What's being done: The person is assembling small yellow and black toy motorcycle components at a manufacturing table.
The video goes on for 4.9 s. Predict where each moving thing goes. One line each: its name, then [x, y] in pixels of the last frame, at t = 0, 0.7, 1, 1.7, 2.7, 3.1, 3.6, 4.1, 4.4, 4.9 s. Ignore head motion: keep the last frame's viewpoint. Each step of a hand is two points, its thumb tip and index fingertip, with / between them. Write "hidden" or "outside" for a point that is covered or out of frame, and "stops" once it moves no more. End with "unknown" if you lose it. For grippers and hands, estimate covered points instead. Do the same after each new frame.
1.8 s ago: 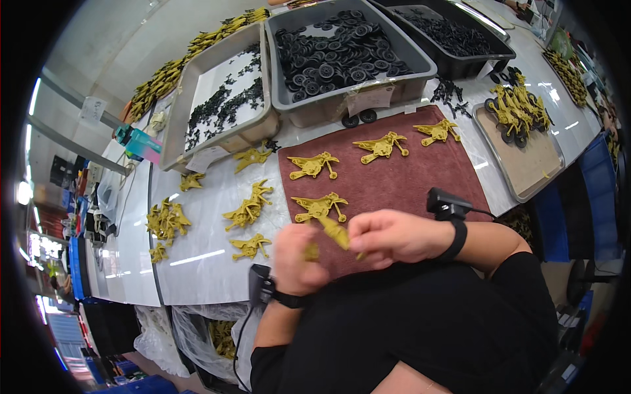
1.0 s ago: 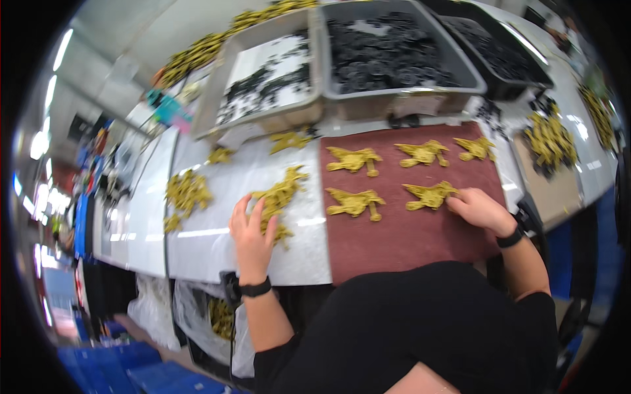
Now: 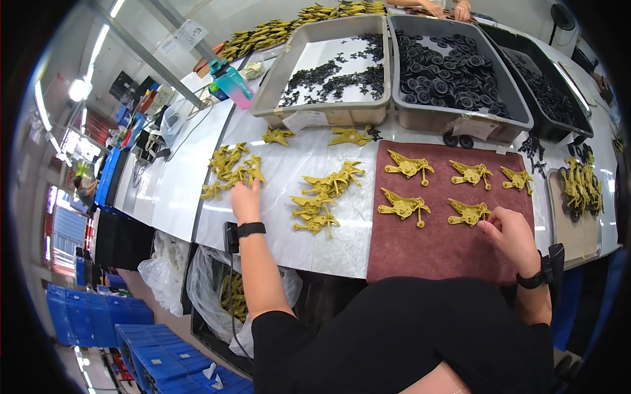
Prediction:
yellow motorcycle body half: [250, 173] [412, 224] [444, 241] [475, 245] [483, 266] [493, 248] [514, 215] stops
yellow motorcycle body half: hidden hidden hidden hidden [469, 261] [450, 249] [315, 194] hidden hidden hidden
left hand: [254, 180]/[243, 185] [380, 233]/[390, 232] [428, 233]/[435, 246] [442, 256]/[442, 247] [480, 291]/[494, 254] [457, 261]/[456, 230] [318, 195]/[310, 176] [328, 192]/[317, 170] [322, 184]/[307, 164] [246, 184]/[241, 167]
right hand: [482, 226]/[493, 227] [462, 228]/[447, 230] [487, 228]/[478, 237] [508, 243]/[499, 243] [479, 271]/[468, 269] [496, 265]/[492, 265] [522, 222]/[519, 225] [535, 225]/[547, 209] [493, 254]/[498, 240] [489, 249]/[491, 237]

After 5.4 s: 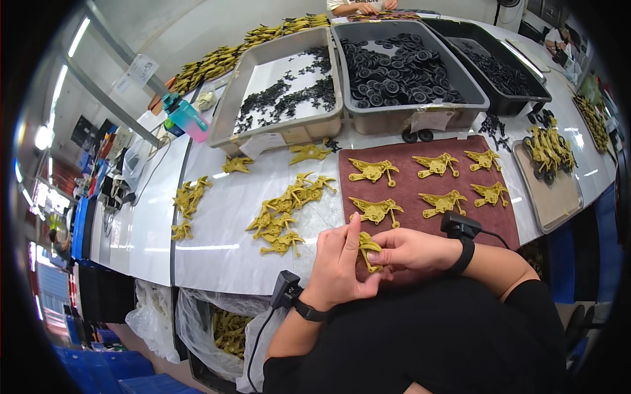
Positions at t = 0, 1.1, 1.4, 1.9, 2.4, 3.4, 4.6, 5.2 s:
yellow motorcycle body half: [367, 246] [372, 261] stops
yellow motorcycle body half: [181, 231] [181, 231] [181, 231] [191, 240] [374, 267] [447, 247] stops
yellow motorcycle body half: hidden hidden hidden hidden hidden hidden [209, 177] [375, 259]
yellow motorcycle body half: [362, 245] [281, 244] [281, 244] [281, 244] hidden hidden hidden hidden
yellow motorcycle body half: hidden hidden hidden [190, 238] [363, 263] [264, 227] hidden hidden
yellow motorcycle body half: hidden hidden hidden hidden hidden hidden [207, 177] [374, 259]
left hand: [376, 266]/[360, 217] [288, 255]/[261, 229] [244, 232]/[215, 214] [206, 235]/[192, 232] [385, 286]/[362, 237] [268, 235]/[249, 218] [217, 185]/[204, 170] [398, 280]/[375, 234]
right hand: [369, 256]/[367, 266] [390, 265]/[390, 248] [401, 251]/[404, 229] [397, 254]/[396, 244] [374, 277]/[369, 280] [466, 248]/[464, 255] [465, 236]/[462, 230] [393, 276]/[379, 277]

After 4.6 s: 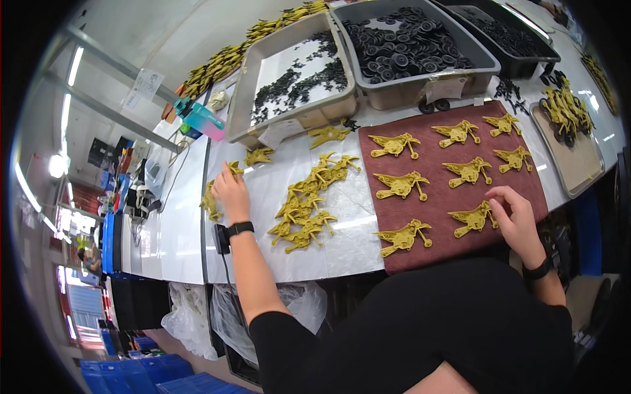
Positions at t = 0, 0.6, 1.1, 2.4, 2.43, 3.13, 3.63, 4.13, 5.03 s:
yellow motorcycle body half: [233, 170] [402, 231] [415, 226] [521, 202] stops
yellow motorcycle body half: [231, 170] [404, 230] [405, 241] hidden hidden hidden hidden hidden hidden
black toy handlebar: hidden hidden hidden hidden hidden [514, 114] [500, 117] stops
left hand: [242, 177]/[227, 164] [430, 251]/[402, 204] [411, 266]/[385, 203] [472, 177]/[482, 152] [485, 180]/[495, 155] [512, 161]/[507, 131] [515, 166]/[506, 131] [517, 166]/[506, 132] [505, 174]/[488, 135]
right hand: [492, 203]/[490, 198] [424, 247]/[410, 249] [445, 239]/[437, 240] [553, 176]/[554, 168] [553, 177]/[554, 169] [522, 110]/[518, 110] [509, 114]/[503, 110] [505, 120]/[503, 117] [517, 109]/[514, 103]

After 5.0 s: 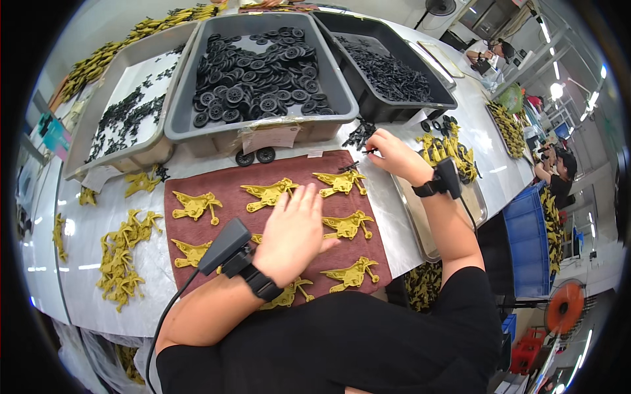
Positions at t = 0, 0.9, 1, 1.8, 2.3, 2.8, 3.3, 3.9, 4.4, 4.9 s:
black toy handlebar: [369, 151] [289, 169] [281, 172] [275, 179] stops
black toy handlebar: hidden hidden hidden hidden [378, 158] [246, 170] [205, 186] [206, 191] [206, 190] [206, 186]
left hand: [333, 241]/[316, 195] [305, 240]/[282, 193] [305, 240]/[282, 193] [307, 237]/[283, 193] [306, 241]/[281, 194] [238, 240]/[203, 204] [244, 243]/[206, 205] stops
right hand: [372, 159]/[370, 151] [297, 167]/[296, 160] [292, 170]/[290, 164] [289, 174]/[286, 172] [385, 163]/[386, 155] [258, 177]/[252, 163] [216, 187]/[213, 180] stops

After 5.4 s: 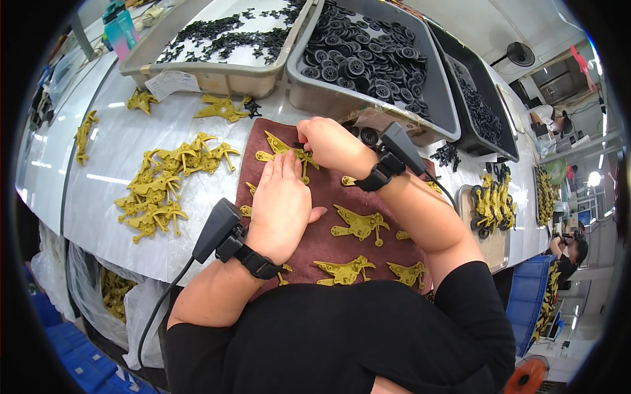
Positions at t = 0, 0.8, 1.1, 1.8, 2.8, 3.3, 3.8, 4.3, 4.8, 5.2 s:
black toy handlebar: hidden hidden [445, 157] [441, 152] [308, 189] [288, 193] [287, 193] [294, 192] stops
black toy handlebar: hidden hidden hidden hidden hidden hidden hidden [438, 151] [424, 161] [374, 209]
left hand: [316, 207]/[295, 170] [312, 199]/[291, 160] [305, 205]/[287, 160] [308, 261]/[296, 220] [302, 251]/[281, 211] [303, 250]/[282, 211] [305, 245]/[283, 211] [311, 245]/[292, 212] [356, 272]/[362, 235] [353, 270]/[361, 235]
right hand: [310, 146]/[306, 140] [445, 161]/[440, 152] [448, 163]/[442, 152] [443, 153]/[444, 148] [325, 190]/[320, 182] [300, 193]/[301, 190] [301, 192]/[300, 188] [435, 151]/[440, 153] [422, 164]/[427, 158] [378, 210]/[375, 203]

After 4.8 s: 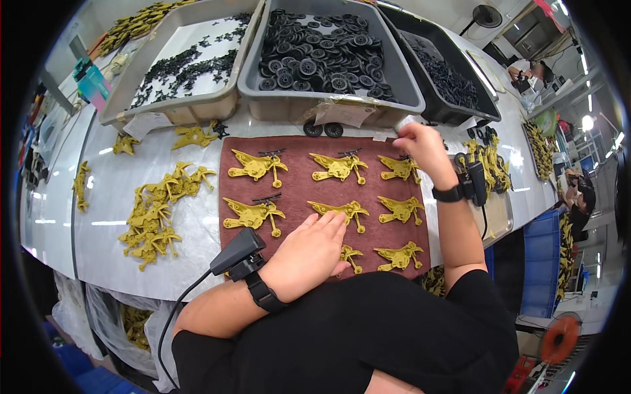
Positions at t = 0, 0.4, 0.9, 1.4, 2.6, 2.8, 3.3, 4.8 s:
black toy handlebar: [395, 141] [349, 198] stops
black toy handlebar: hidden hidden hidden hidden [412, 185] [410, 194] [408, 195] [401, 197]
left hand: [344, 262]/[343, 225] [341, 261]/[343, 226] [342, 259]/[343, 224] [343, 260]/[342, 225] [384, 256]/[391, 218] [385, 254]/[391, 219] [385, 252]/[390, 217] [392, 250]/[400, 212]
right hand: [396, 144]/[400, 138] [356, 198]/[352, 192] [356, 198]/[355, 197] [418, 144]/[412, 140] [418, 187]/[416, 181] [415, 194]/[413, 188] [414, 196]/[414, 194] [408, 198]/[410, 196]

